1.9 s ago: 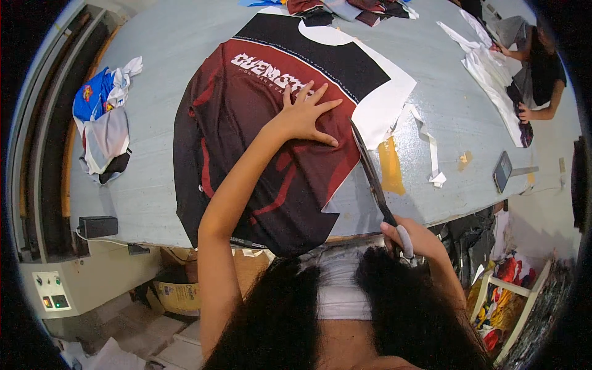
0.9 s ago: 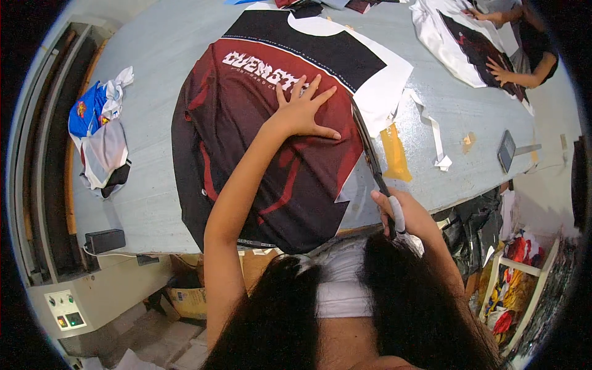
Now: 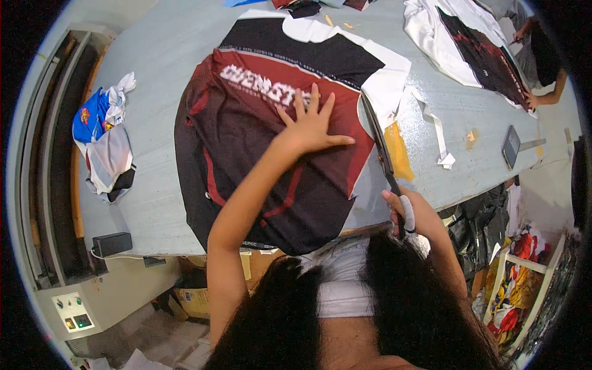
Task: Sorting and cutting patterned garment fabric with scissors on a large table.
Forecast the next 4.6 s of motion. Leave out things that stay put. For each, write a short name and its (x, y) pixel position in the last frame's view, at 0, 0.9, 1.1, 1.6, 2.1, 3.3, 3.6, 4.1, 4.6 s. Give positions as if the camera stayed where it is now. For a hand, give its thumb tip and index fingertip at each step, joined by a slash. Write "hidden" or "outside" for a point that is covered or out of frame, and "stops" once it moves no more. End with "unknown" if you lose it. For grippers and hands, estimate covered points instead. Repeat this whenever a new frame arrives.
maroon and black printed jersey panel: (282, 139) (281, 139) (278, 139) (278, 142) (275, 139) (272, 142) stops
large black tailor's scissors: (390, 176) (403, 154) (392, 145) (372, 132) (368, 134) (352, 116) (352, 112) (345, 104) (345, 105)
left hand: (353, 149)/(333, 98) (323, 81)/(315, 56) (333, 97)/(326, 65) (335, 101)/(325, 65) (337, 102)/(321, 65) (326, 105)/(314, 65) stops
right hand: (386, 193)/(393, 208) (405, 170)/(416, 188) (392, 160)/(409, 184) (365, 143)/(385, 169) (360, 144)/(378, 171) (341, 120)/(356, 151) (340, 116)/(356, 145) (332, 109)/(348, 135) (333, 110)/(350, 136)

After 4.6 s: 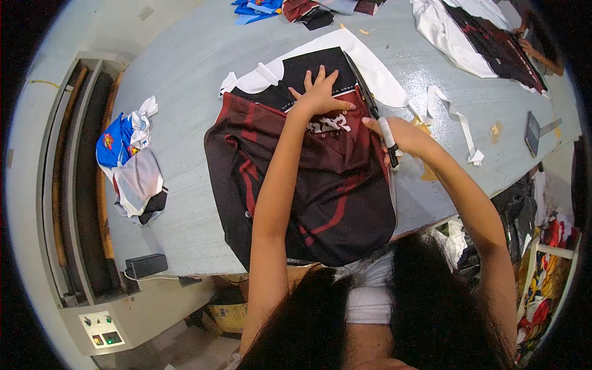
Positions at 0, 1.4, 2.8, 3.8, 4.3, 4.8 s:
maroon and black printed jersey panel: (303, 157) (303, 160) (316, 143) (292, 136) (292, 126) (296, 134)
large black tailor's scissors: (375, 113) (364, 77) (463, 169) (465, 195) (457, 205) (451, 200)
white fabric offcut: hidden hidden (448, 140) (438, 165) (437, 142) (437, 142)
left hand: (355, 113)/(336, 72) (358, 116)/(338, 73) (307, 98)/(283, 87) (387, 106)/(387, 99) (335, 59)/(322, 41) (383, 129)/(374, 96)
right hand: (364, 119)/(383, 144) (352, 86)/(367, 105) (468, 175)/(460, 202) (470, 232)/(473, 225) (473, 249)/(468, 240) (462, 228)/(457, 227)

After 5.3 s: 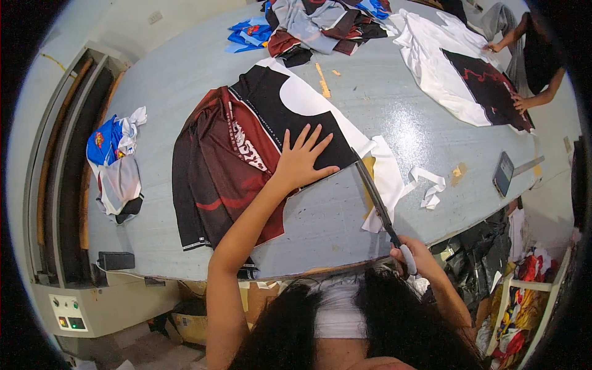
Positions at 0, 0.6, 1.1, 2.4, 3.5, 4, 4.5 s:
large black tailor's scissors: (387, 222) (388, 223) (388, 224) (380, 206) (370, 185) (366, 178) (360, 167)
right hand: (389, 251)/(392, 253) (388, 255)/(397, 254) (388, 254)/(398, 254) (378, 230)/(389, 237) (363, 201)/(380, 216) (359, 191)/(379, 206) (351, 179)/(375, 198)

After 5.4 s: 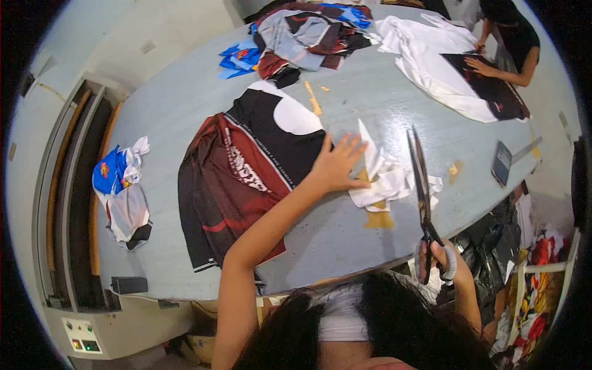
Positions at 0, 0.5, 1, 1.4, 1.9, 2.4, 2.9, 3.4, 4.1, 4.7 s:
maroon and black printed jersey panel: (259, 180) (259, 180) (266, 190) (250, 184) (237, 184) (235, 179) (238, 190) (236, 192) stops
large black tailor's scissors: (426, 222) (475, 167) (414, 126) (401, 138) (389, 157) (391, 222) (397, 219) (387, 218) (385, 215) (384, 225)
left hand: (368, 184)/(365, 143) (433, 229)/(437, 213) (360, 230)/(362, 204) (194, 181)/(182, 171) (339, 162)/(334, 136) (283, 104)/(270, 96) (321, 215)/(311, 179) (318, 223)/(305, 180) (319, 223)/(308, 179) (319, 224)/(300, 177)
right hand: (434, 241)/(424, 254) (467, 199)/(473, 190) (416, 145)/(415, 147) (404, 165)/(405, 162) (394, 190)/(394, 181) (420, 255)/(406, 249) (420, 241)/(423, 236) (409, 241)/(415, 226) (405, 236)/(415, 222) (400, 246)/(413, 236)

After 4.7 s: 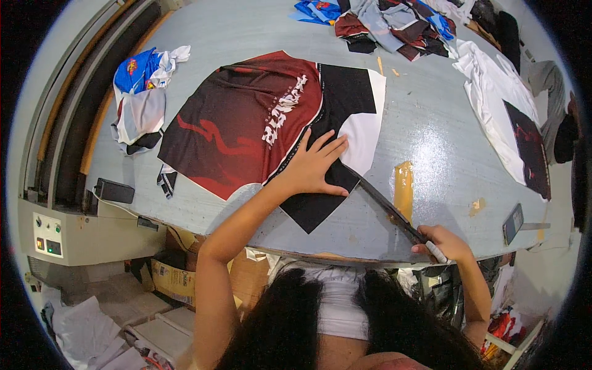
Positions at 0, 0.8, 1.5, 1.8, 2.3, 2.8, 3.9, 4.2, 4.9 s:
maroon and black printed jersey panel: (268, 129) (269, 130) (270, 131) (271, 132) (271, 133) (280, 142) hidden hidden (282, 149)
large black tailor's scissors: (403, 224) (386, 216) (382, 215) (382, 216) (391, 216) (394, 220) (386, 201) (387, 201) (409, 210)
left hand: (344, 195)/(345, 142) (335, 182)/(329, 129) unknown
right hand: (412, 250)/(423, 246) (388, 245)/(401, 238) (382, 241)/(396, 240) (382, 241)/(396, 239) (390, 244)/(397, 236) (393, 243)/(402, 245) (383, 226)/(394, 231) (383, 226)/(395, 231) (407, 234)/(413, 243)

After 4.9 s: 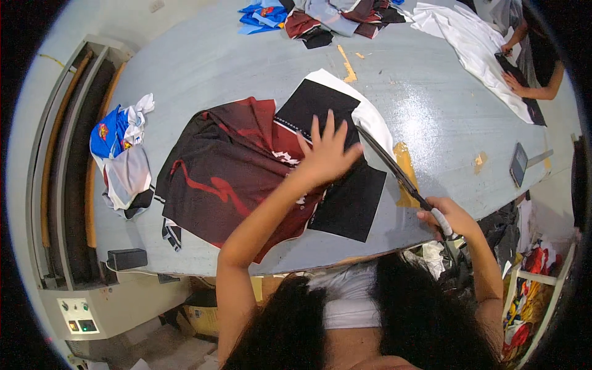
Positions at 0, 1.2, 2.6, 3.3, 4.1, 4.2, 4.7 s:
maroon and black printed jersey panel: (270, 171) hidden hidden hidden (263, 180) stops
large black tailor's scissors: (413, 190) (383, 169) (386, 166) (392, 165) (412, 178) (410, 182) (378, 179)
right hand: (418, 213)/(426, 219) (384, 181)/(409, 206) (387, 184)/(402, 196) (392, 182)/(405, 192) (417, 196)/(425, 207) (417, 204)/(424, 211) (378, 197)/(394, 208)

